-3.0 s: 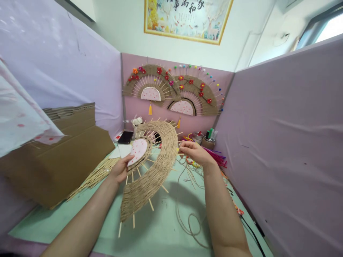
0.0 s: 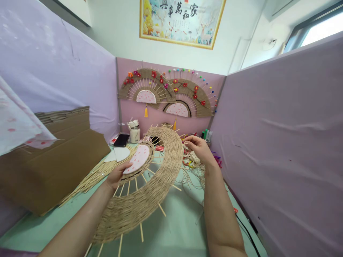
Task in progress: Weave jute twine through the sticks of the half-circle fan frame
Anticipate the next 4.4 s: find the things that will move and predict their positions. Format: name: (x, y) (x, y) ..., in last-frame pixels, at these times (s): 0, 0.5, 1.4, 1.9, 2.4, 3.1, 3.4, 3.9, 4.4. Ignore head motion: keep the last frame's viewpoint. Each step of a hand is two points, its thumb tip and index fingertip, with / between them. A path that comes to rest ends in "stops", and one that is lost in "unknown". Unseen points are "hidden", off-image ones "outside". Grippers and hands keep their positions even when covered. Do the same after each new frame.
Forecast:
half-circle woven fan frame: (147, 178) (150, 184) (155, 182) (154, 188) (152, 192) (154, 197) (155, 197) (156, 192) (155, 192)
jute twine strand: (190, 160) (198, 160) (192, 160) (193, 161) (193, 159) (194, 156) (194, 157) (194, 168) (193, 169)
left hand: (134, 165)/(140, 157) (136, 169)/(143, 159) (139, 166)/(149, 167) (138, 171)/(147, 165) (143, 167)/(151, 170) (146, 172)/(152, 174) (146, 172)/(153, 174) (144, 167)/(153, 172) (144, 167)/(154, 172)
right hand: (186, 142)/(184, 142) (192, 143)/(193, 143) (184, 144)/(186, 144) (186, 146)/(185, 146) (186, 144)/(185, 145) (188, 141)/(187, 141) (185, 143)/(184, 143) (179, 147)/(177, 147) (178, 147)/(176, 148)

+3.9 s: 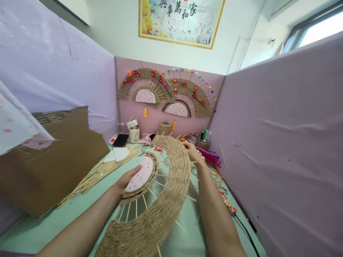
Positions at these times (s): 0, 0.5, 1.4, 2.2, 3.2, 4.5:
half-circle woven fan frame: (155, 193) (154, 192) (155, 194) (163, 212) (163, 212) (162, 207)
jute twine strand: (193, 168) (192, 169) (184, 146) (181, 153) (178, 154) (181, 151)
left hand: (143, 168)/(153, 172) (143, 167)/(154, 173) (148, 169)/(153, 175) (149, 184)/(154, 186) (147, 183)/(154, 184) (147, 182)/(151, 184)
right hand: (179, 147)/(177, 147) (177, 148)/(176, 148) (180, 147)/(179, 149) (184, 153)/(185, 152) (176, 156)/(179, 157) (184, 146)/(181, 151)

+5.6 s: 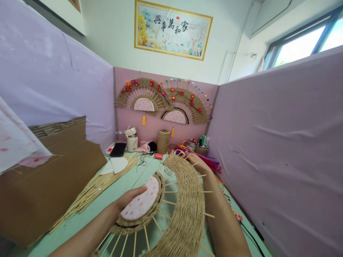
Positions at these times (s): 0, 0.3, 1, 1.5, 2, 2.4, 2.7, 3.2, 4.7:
half-circle woven fan frame: (165, 213) (166, 213) (162, 208) (158, 208) (156, 201) (154, 198) (152, 194) (151, 191) (147, 181)
jute twine strand: (185, 157) (189, 157) (196, 167) (194, 166) (195, 169) (193, 170) (190, 170) (189, 171) (187, 176)
left hand: (148, 189)/(153, 193) (148, 189)/(152, 192) (145, 184)/(148, 189) (143, 181)/(147, 181) (142, 178)/(142, 173) (139, 175)/(142, 173) (135, 173)/(140, 174) (134, 172)/(137, 170) (124, 168)/(125, 164)
right hand: (185, 151)/(180, 161) (187, 150)/(183, 157) (190, 147)/(185, 153) (189, 145)/(182, 152) (186, 150)/(185, 156) (185, 150)/(185, 155) (184, 149)/(180, 154) (181, 150)/(180, 156) (179, 160)/(178, 163)

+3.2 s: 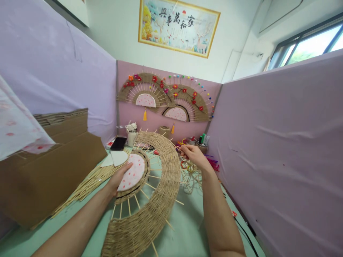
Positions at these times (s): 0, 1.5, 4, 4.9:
half-circle woven fan frame: (149, 184) (146, 174) hidden (136, 166)
jute twine strand: (188, 166) (185, 171) (188, 175) (169, 175)
left hand: (134, 165)/(137, 164) (124, 161)/(125, 157) unknown
right hand: (181, 146)/(179, 152) (179, 156)/(177, 158) (193, 166)/(187, 152) (162, 153)/(158, 153)

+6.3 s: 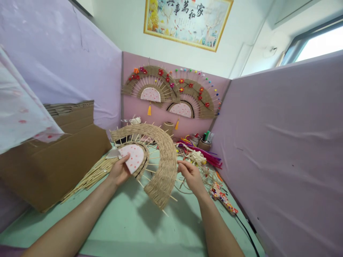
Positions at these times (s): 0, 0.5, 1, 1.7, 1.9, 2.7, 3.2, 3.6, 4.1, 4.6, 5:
half-circle woven fan frame: (147, 153) (149, 151) (151, 148) (156, 146) (153, 145) (149, 143) (148, 144) (147, 145) (151, 146) (152, 145) (154, 149)
jute twine strand: (181, 178) (191, 178) (192, 177) (194, 182) (192, 181) (194, 182) (192, 183) (192, 182) (188, 184) (191, 185) (193, 190)
left hand: (130, 156)/(134, 151) (137, 161)/(142, 155) (141, 160)/(145, 155) (150, 159)/(153, 155) (149, 158)/(151, 154) (145, 155)/(147, 149) (144, 154)/(146, 149) (144, 155)/(146, 152) (144, 155)/(147, 149) (146, 156)/(149, 152) (146, 157)/(150, 153)
right hand: (180, 165)/(176, 163) (193, 160)/(186, 160) (190, 165)/(187, 166) (192, 171)/(189, 166) (192, 173)/(190, 167) (192, 170)/(192, 177) (192, 177)/(192, 184) (193, 183)/(190, 187) (188, 185)/(186, 194) (192, 182)/(195, 190) (194, 187)/(196, 188)

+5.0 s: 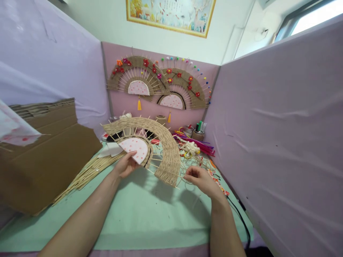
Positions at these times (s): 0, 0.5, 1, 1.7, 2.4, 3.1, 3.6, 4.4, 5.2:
half-circle woven fan frame: (145, 144) (147, 144) (137, 140) (141, 145) (138, 147) (143, 150) (146, 157) stops
jute twine strand: (183, 179) (185, 180) (180, 162) (182, 163) (180, 159) (181, 158) (182, 160) stops
left hand: (137, 153)/(140, 148) (134, 151)/(138, 146) (126, 148)/(130, 143) (127, 149)/(130, 145) (123, 149)/(130, 145) (125, 149)/(132, 144) (129, 153)/(136, 147) stops
right hand: (184, 176)/(187, 177) (176, 172)/(179, 177) (172, 153)/(175, 153) (175, 151)/(174, 148) (175, 150)/(174, 148) (172, 143)/(173, 143) (177, 147)/(176, 143) stops

